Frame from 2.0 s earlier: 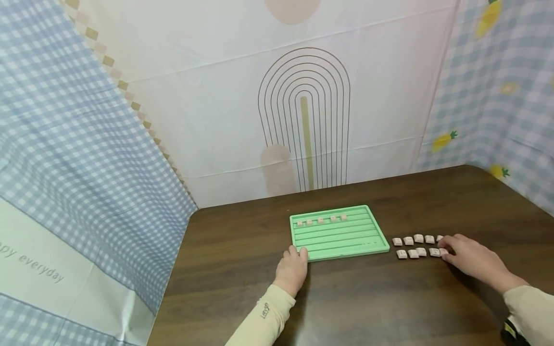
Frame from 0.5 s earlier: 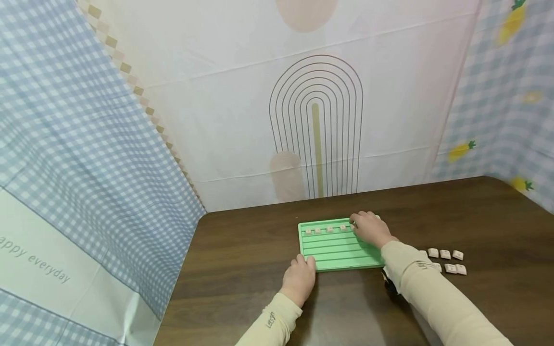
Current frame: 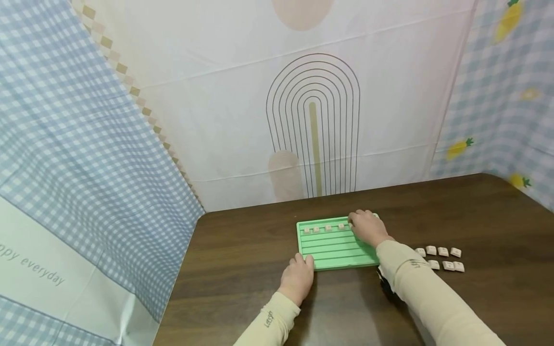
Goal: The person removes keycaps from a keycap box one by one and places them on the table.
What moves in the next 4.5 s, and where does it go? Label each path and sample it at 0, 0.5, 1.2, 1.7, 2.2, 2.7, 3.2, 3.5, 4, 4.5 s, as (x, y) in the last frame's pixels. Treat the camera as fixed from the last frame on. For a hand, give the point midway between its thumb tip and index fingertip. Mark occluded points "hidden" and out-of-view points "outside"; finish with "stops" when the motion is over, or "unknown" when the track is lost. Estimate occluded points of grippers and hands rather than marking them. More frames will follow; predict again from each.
pale pink keycap: (351, 225) (356, 213) (416, 275) stops
pale pink keycap: (341, 227) (341, 227) (341, 227) (341, 227) (341, 227) (341, 227) (340, 228) (340, 226) (369, 222) (424, 271)
right hand: (351, 225) (357, 215) (415, 272) (414, 274) (393, 245) (346, 223) (340, 226) (340, 224) (368, 225) (424, 269)

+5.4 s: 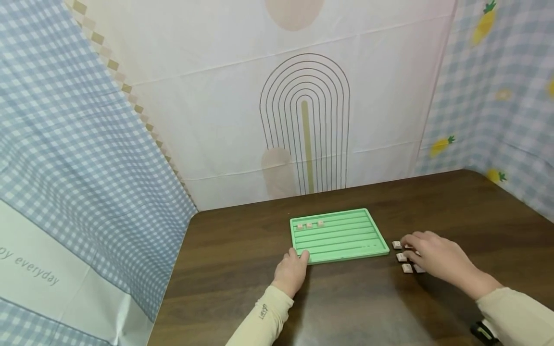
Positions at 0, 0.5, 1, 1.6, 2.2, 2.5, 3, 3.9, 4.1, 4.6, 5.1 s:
pale pink keycap: (320, 223) (320, 223) (318, 224) (323, 223) (376, 220) (422, 250) (426, 264) hidden hidden (431, 267) (431, 267)
right hand: (401, 250) (334, 226) (321, 220) (325, 219) (376, 221) (419, 252) (425, 264) (349, 217) (330, 220) (310, 226) (314, 218)

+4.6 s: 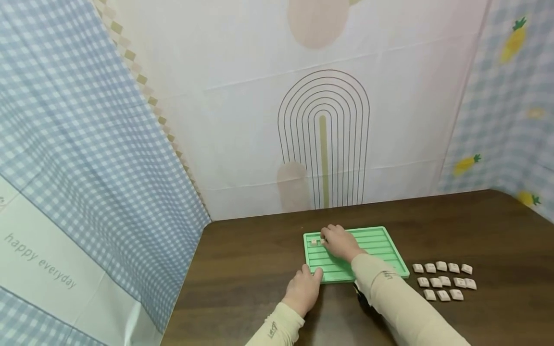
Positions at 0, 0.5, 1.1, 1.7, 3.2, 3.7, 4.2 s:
pale pink keycap: (323, 241) (325, 234) (411, 247) (468, 296) (467, 296) (467, 296) hidden
pale pink keycap: (313, 242) (313, 242) (313, 242) (313, 242) (312, 240) (313, 237) (332, 227)
right hand: (323, 240) (328, 233) (409, 248) (465, 298) (312, 240) (314, 237) (331, 229)

